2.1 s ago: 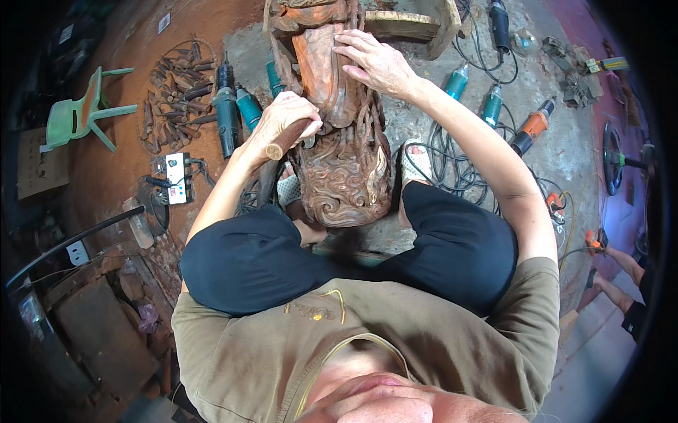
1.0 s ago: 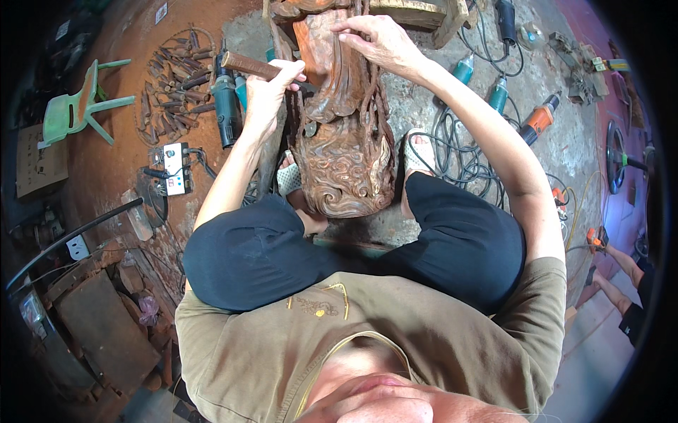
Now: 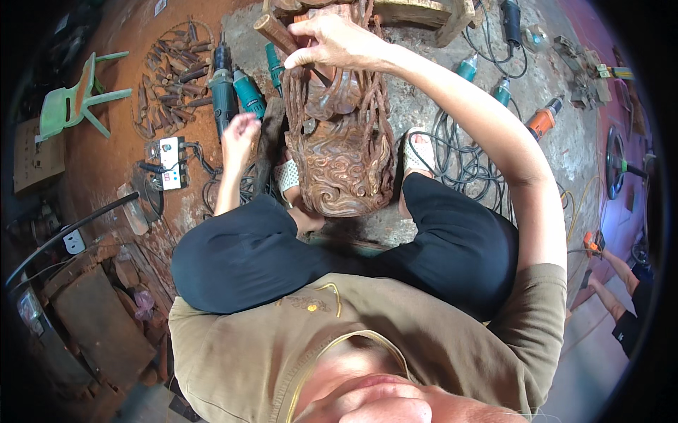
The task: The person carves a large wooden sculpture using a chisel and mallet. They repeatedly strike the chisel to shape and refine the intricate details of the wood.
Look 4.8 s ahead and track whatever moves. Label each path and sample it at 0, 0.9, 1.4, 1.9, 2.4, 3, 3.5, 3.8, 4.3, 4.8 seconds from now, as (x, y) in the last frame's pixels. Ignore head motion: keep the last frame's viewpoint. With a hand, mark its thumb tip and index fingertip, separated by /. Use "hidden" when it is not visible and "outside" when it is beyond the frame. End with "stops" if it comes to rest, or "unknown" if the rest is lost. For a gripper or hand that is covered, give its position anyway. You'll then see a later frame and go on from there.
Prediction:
chisel with brown wooden handle: (288, 43) (279, 53) (278, 57) (276, 60) (276, 57) (291, 38) (281, 51) (282, 51) (282, 57) (312, 25)
long wooden club mallet: (266, 146) (269, 138) (234, 123) (208, 118) (214, 115) (198, 114) (206, 114) (201, 113) (213, 108) (205, 125)
left hand: (260, 122)/(256, 114) (278, 162)/(261, 146) (253, 147)/(234, 129) (225, 146)/(196, 117) (229, 143)/(199, 111) (215, 139)/(194, 112) (223, 136)/(201, 107) (221, 137)/(197, 107) (227, 137)/(202, 104) (222, 138)/(201, 115)
right hand: (285, 69)/(290, 43) (278, 75)/(276, 42) (279, 80)/(277, 49) (277, 84)/(278, 62) (280, 80)/(284, 55) (283, 55)/(293, 36) (286, 73)/(281, 42) (286, 75)/(281, 46) (285, 79)/(279, 51) (298, 38)/(296, 28)

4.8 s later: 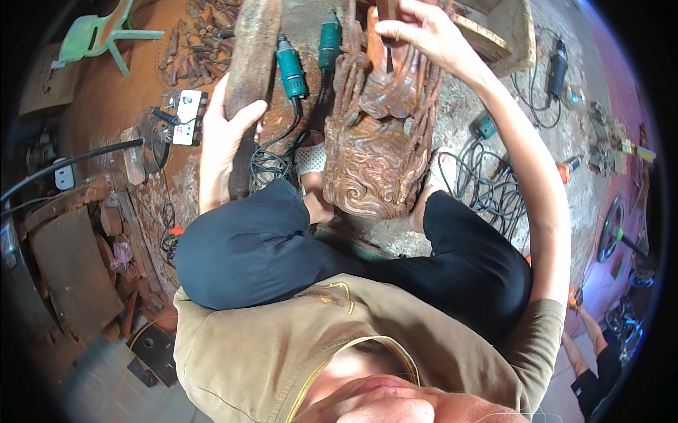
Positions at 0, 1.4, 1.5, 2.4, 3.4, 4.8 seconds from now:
chisel with brown wooden handle: (388, 21) (299, 74) (287, 87) hidden (235, 76) (235, 76)
long wooden club mallet: (249, 85) hidden hidden (261, 127) stops
left hand: (267, 104)/(246, 74) (309, 84)/(316, 78) (290, 79)/(301, 84) (243, 84)/(241, 77) (230, 67)/(224, 71) (224, 93)/(225, 88)
right hand: (380, 29)/(376, 19) (321, 91)/(308, 64) (319, 99)/(298, 69) (347, 54)/(339, 50) stops

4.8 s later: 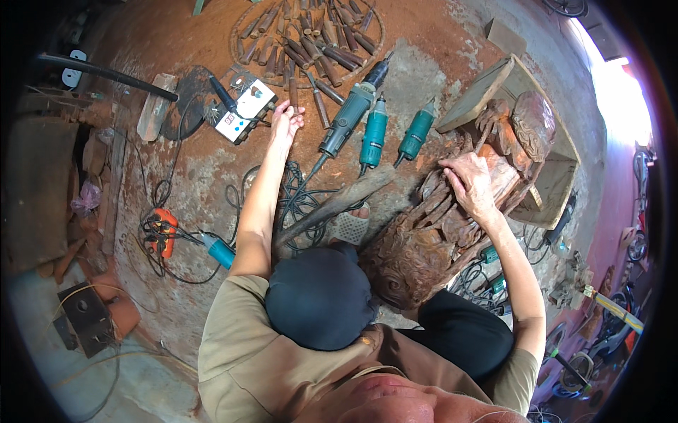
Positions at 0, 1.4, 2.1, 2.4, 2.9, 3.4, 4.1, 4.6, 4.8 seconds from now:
slim chisel with reddish-brown handle: (293, 91) (310, 100) stops
narrow gouge with dark handle: hidden (351, 56) (349, 106) (362, 131) (353, 130) (302, 91) (300, 101) stops
wide chisel with dark, pale-ended handle: hidden hidden (352, 54) (352, 54) (352, 54) (352, 54) (352, 56) (375, 102) (408, 161)
left hand: (292, 106)/(294, 101) (362, 63)/(354, 59) (351, 137)/(341, 126) (357, 167)/(348, 153) (348, 149)/(342, 140) (302, 103)/(294, 93) (370, 57)/(361, 57) (365, 124)/(360, 121) (370, 176)/(361, 170)
right hand: (449, 173)/(445, 164) (453, 178)/(448, 171) (450, 175)/(448, 167) (446, 176)/(445, 166) (451, 183)/(449, 175) (451, 183)/(448, 176) (453, 191)/(449, 182) (460, 201)/(458, 191) (458, 205)/(457, 194)

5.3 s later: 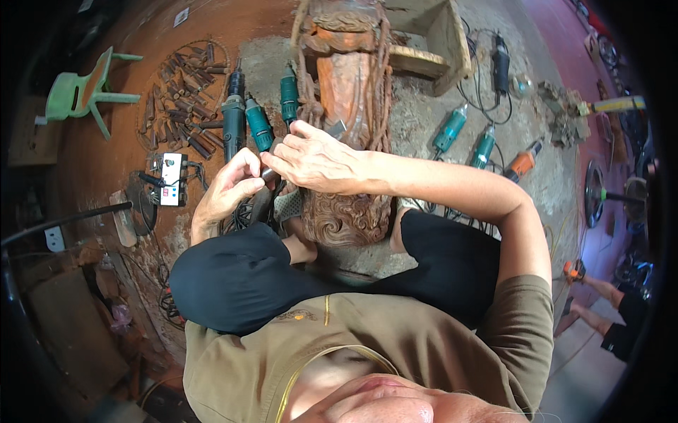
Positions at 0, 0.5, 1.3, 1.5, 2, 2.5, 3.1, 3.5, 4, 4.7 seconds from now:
long wooden club mallet: (263, 201) (263, 201) (270, 173) (269, 171) (268, 155) (260, 120) (304, 114) (300, 118) (287, 113) (294, 108)
wide chisel with dark, pale-ended handle: (302, 150) (350, 63) (348, 66) (346, 66) (343, 65) (348, 73) (337, 86) (335, 87) (346, 74) (341, 80)
left hand: (261, 180)/(254, 173) (259, 182)/(253, 172) (274, 190)/(263, 174) (274, 189)/(263, 173) (270, 172)/(256, 158) (248, 139)/(228, 105) (283, 143)/(252, 95) (282, 147)/(250, 98) (273, 144)/(237, 103) (281, 144)/(244, 100)
right hand: (291, 170)/(273, 157) (333, 80)/(326, 68) (331, 78)/(323, 55) (329, 79)/(318, 55) (327, 81)/(318, 55) (328, 89)/(314, 59) (319, 103)/(306, 71) (318, 105)/(305, 73) (328, 86)/(313, 64) (339, 83)/(314, 66)

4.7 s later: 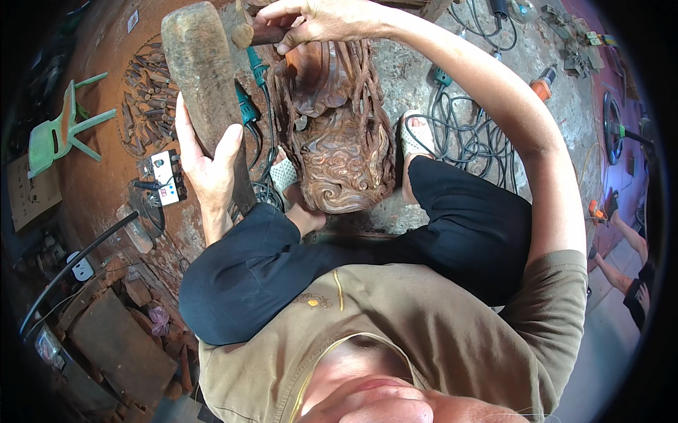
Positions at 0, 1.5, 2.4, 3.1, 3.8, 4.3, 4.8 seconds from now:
long wooden club mallet: (210, 97) (213, 91) (226, 90) (213, 91) (201, 100) (209, 97) (220, 96)
wide chisel with dark, pale-ended handle: (270, 35) (271, 18) (269, 23) (264, 27) (261, 16) (261, 20) (265, 26)
left hand: (241, 125)/(188, 92) (240, 118)/(190, 86) (250, 113)/(193, 77) (241, 110)/(185, 79) (225, 116)/(179, 90) (234, 117)/(184, 88) (240, 119)/(186, 84)
right hand: (291, 35)/(256, 26) (286, 26)/(256, 19) (287, 26)/(250, 23) (283, 25)/(246, 20) (271, 35)/(247, 11) (272, 36)/(250, 13) (278, 39)/(249, 23)

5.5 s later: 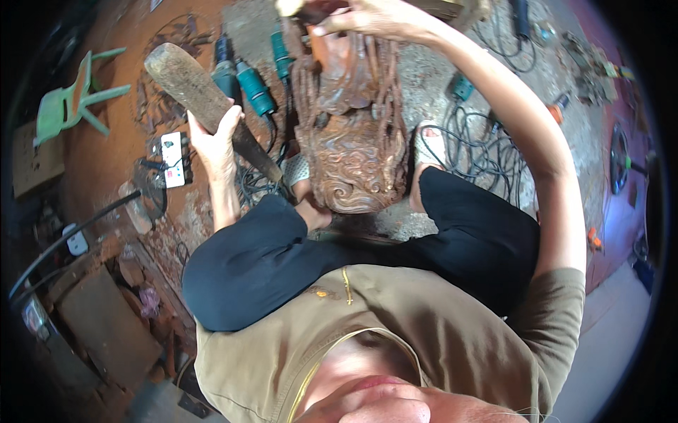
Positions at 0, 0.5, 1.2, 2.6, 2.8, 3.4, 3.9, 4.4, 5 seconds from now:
long wooden club mallet: (210, 108) (190, 128) (202, 90) (243, 84) (250, 80) (134, 96) (193, 142) (278, 120) (261, 122)
wide chisel with dark, pale-ended handle: (314, 13) (326, 14) (317, 2) (305, 40) (304, 43) (300, 24) (304, 18) (303, 26) (301, 39)
left hand: (238, 104)/(212, 89) (215, 118)/(179, 115) (240, 122)/(229, 120) (267, 138)/(252, 122) (269, 138)/(253, 121) (184, 151)/(168, 129) (255, 179)/(228, 150) (327, 153)/(307, 139) (315, 161)/(296, 151)
right hand: (322, 29)/(303, 7) (333, 30)/(309, 11) (323, 20)/outside (316, 52)/(297, 38) (321, 53)/(295, 39) (314, 37)/(294, 23) (311, 39)/(303, 22) (312, 53)/(298, 28) (314, 60)/(302, 39)

